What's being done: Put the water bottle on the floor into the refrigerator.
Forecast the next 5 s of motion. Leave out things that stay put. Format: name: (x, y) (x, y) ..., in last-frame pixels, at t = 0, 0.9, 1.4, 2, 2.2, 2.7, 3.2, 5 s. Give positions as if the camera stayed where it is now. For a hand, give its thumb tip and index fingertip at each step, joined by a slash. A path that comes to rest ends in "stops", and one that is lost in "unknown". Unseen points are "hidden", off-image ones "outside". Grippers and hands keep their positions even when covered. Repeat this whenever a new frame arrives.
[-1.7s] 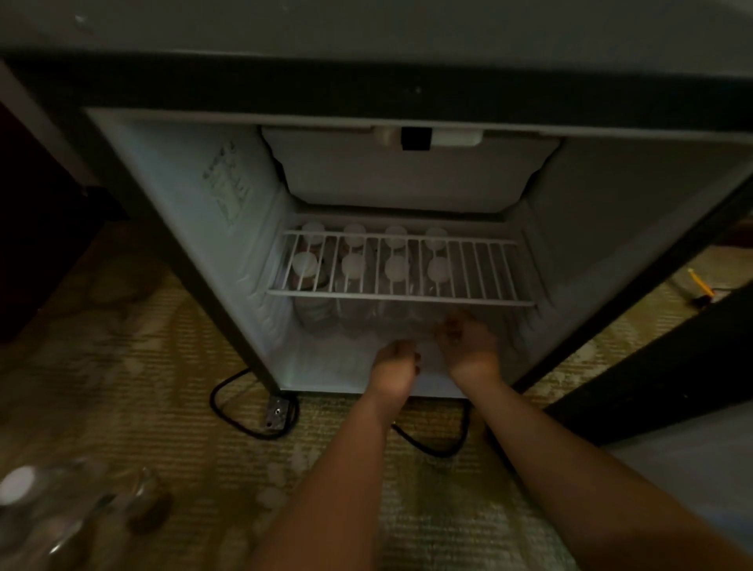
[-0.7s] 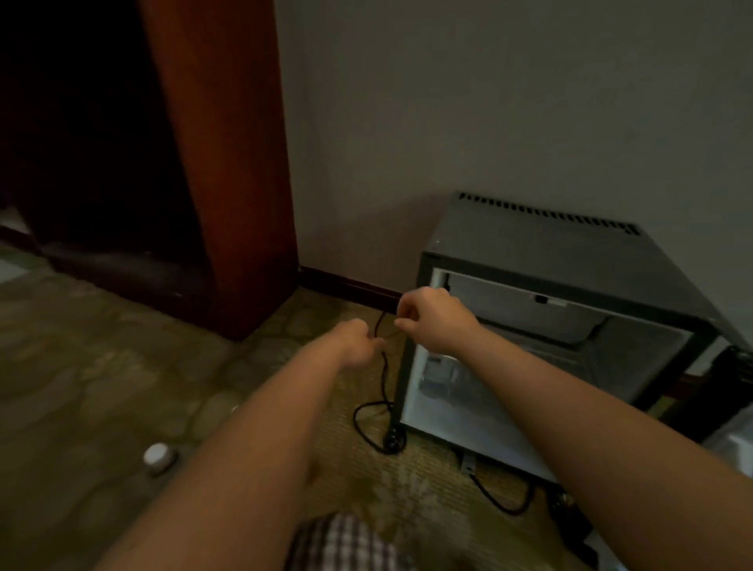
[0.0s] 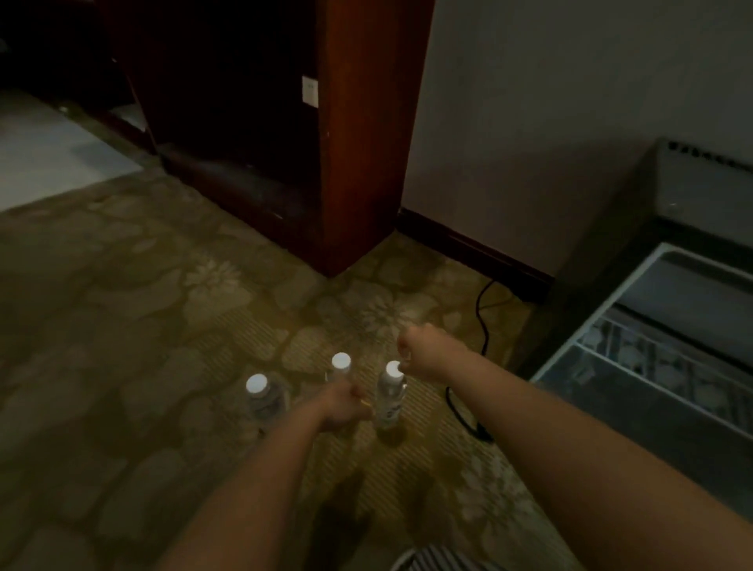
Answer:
clear water bottle with white cap: (391, 394) (405, 399) (507, 388) outside outside (730, 500) (705, 463) (733, 413)
left hand: (371, 412)/(369, 406) (420, 428)/(409, 384) (542, 413)/(519, 361) outside outside outside/(750, 485) (703, 484)/(697, 467) (663, 442)/(650, 445)
right hand: (399, 362)/(401, 350) (407, 381)/(416, 373) (520, 327)/(549, 348) outside outside outside/(749, 459) (722, 447)/(727, 448) (695, 448)/(692, 448)

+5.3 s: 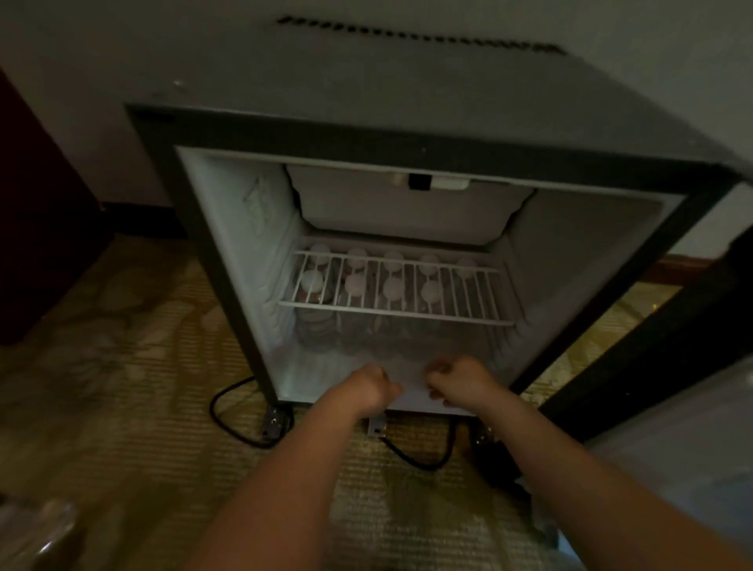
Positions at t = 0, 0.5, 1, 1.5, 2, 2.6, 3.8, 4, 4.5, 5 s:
clear labelled water bottle with white cap: outside outside outside outside outside outside outside (127, 460) (457, 368) (447, 360)
left hand: (409, 386)/(396, 384) (297, 328)/(281, 325) outside outside outside outside outside (214, 442)/(172, 383) (522, 379)/(434, 334) (462, 375)/(433, 361)
right hand: (421, 374)/(422, 380) (329, 344)/(335, 325) unknown

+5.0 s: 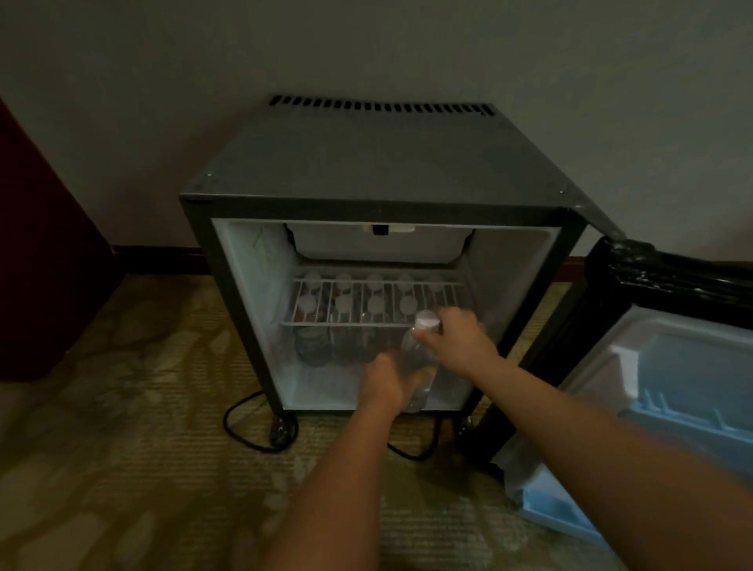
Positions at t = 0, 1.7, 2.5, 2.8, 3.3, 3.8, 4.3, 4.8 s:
clear labelled water bottle with white cap: (420, 359) (437, 330) (435, 323) hidden hidden hidden hidden hidden
left hand: (432, 369)/(410, 361) (423, 339)/(432, 346) (390, 372)/(383, 380) (340, 322)/(334, 332) outside outside outside outside
right hand: (413, 328)/(428, 333) (437, 337)/(447, 336) (412, 356)/(413, 361) (384, 312)/(386, 329) outside outside outside outside

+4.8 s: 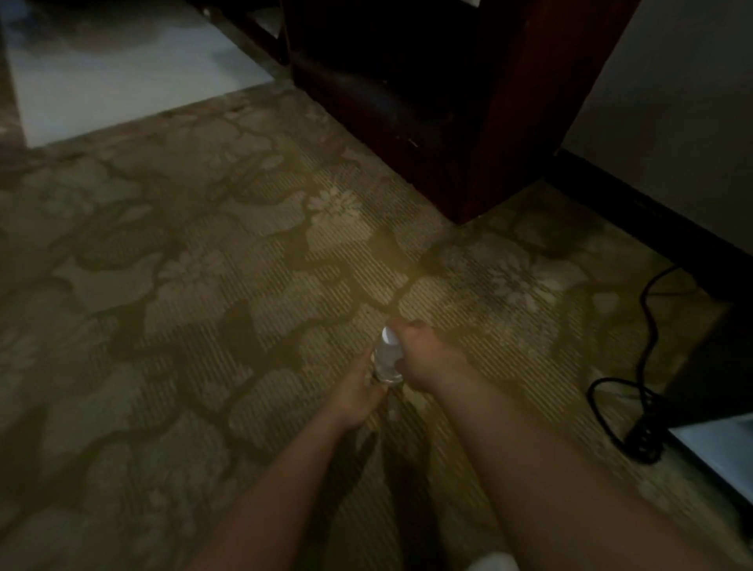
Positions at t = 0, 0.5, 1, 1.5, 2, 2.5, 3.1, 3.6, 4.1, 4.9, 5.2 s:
white-capped water bottle with red and white label: (388, 357) (392, 386) (450, 390) outside outside outside outside outside outside outside outside
left hand: (388, 382)/(377, 339) (410, 419)/(391, 370) (474, 422)/(469, 385) outside unknown
right hand: (394, 348)/(390, 326) (382, 367)/(380, 347) (439, 344)/(436, 307) outside unknown

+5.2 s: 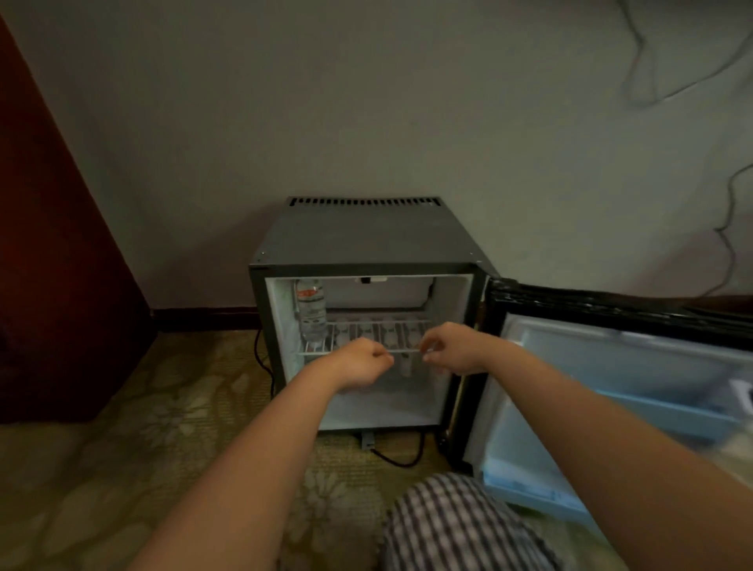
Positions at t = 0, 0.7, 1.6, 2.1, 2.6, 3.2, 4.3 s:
clear water bottle with white cap: hidden outside outside outside outside (626, 364) (334, 315)
left hand: (394, 355)/(393, 361) outside outside outside outside (575, 373)/(556, 355) (324, 319)/(331, 319)
right hand: (419, 356)/(417, 351) outside outside outside outside (550, 295)/(566, 268) (324, 317)/(340, 301)

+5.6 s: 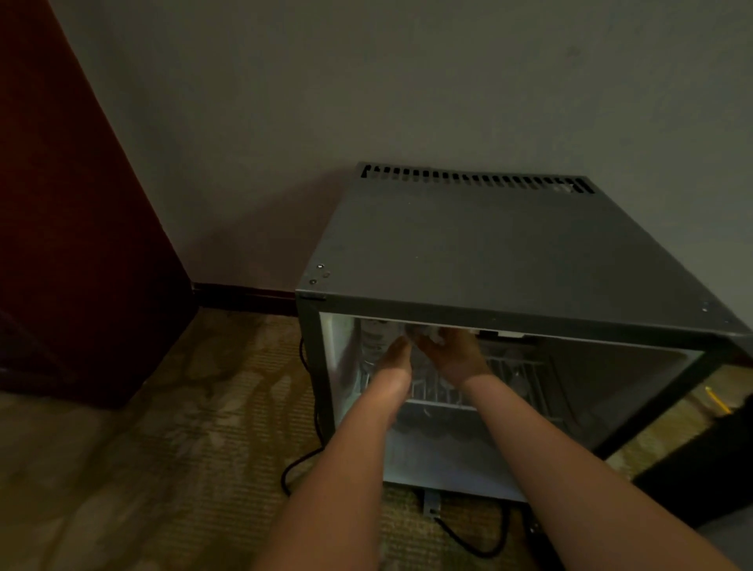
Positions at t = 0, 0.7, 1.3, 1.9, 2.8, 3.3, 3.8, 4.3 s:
left hand: (407, 334)/(409, 344) (442, 414)/(436, 419) outside unknown
right hand: (409, 339)/(422, 322) (476, 426)/(474, 413) outside unknown

